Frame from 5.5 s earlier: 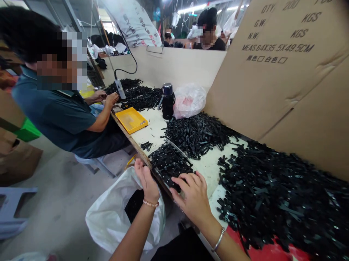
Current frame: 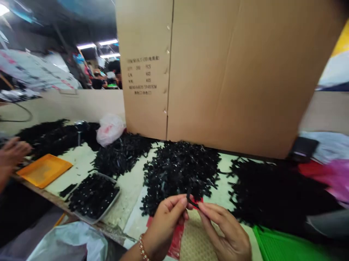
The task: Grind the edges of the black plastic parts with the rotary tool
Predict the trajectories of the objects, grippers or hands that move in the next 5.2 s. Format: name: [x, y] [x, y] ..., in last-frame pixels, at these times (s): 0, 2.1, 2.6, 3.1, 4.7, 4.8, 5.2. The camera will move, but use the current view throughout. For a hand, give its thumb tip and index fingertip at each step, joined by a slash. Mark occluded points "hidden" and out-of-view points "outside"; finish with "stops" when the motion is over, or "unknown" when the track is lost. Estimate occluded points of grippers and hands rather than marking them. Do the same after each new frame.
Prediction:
black cross-shaped plastic part: [191, 202] hidden hidden [154, 209] [182, 226] [180, 232] [182, 235]
left hand: [190, 200]/[194, 201] outside/[27, 148] [100, 150]/[116, 147] [151, 208]/[161, 204] [179, 227]/[187, 235] [177, 231]/[187, 238] [183, 235]/[186, 242]

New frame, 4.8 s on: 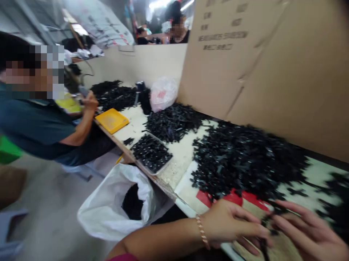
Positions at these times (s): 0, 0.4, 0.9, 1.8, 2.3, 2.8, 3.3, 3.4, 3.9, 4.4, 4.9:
black cross-shaped plastic part: [265, 231] [268, 235] [274, 239] [269, 230] [266, 230] [255, 219] [269, 231] [276, 236] outside outside outside
left hand: [273, 234]/[266, 237] [281, 242]/[271, 244] [294, 247]/[279, 248] [284, 237]/[268, 235] [277, 234]/[266, 230] [247, 215]/[247, 207] [285, 248]/[263, 234] [297, 257]/[270, 237] outside outside outside

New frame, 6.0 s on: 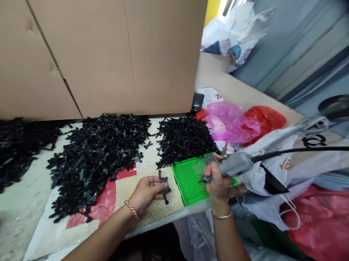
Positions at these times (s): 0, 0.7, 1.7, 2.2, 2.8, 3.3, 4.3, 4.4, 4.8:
gray corded rotary tool: [226, 168] [187, 159] [188, 161] [189, 163] [179, 161] [218, 165] [224, 170] stops
right hand: [213, 161]/[216, 156] [179, 155]/[180, 150] [178, 157]/[180, 152] [179, 159]/[181, 153] [167, 162]/[170, 159] [197, 160]/[200, 152] [211, 164]/[214, 161] stops

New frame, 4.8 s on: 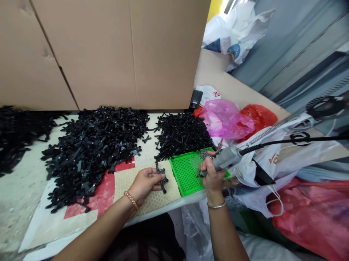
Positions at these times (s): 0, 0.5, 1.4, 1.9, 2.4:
gray corded rotary tool: [220, 162] [221, 162] [193, 159] stops
right hand: [207, 158]/[210, 154] [206, 158]/[210, 155] [179, 157]/[179, 152] stops

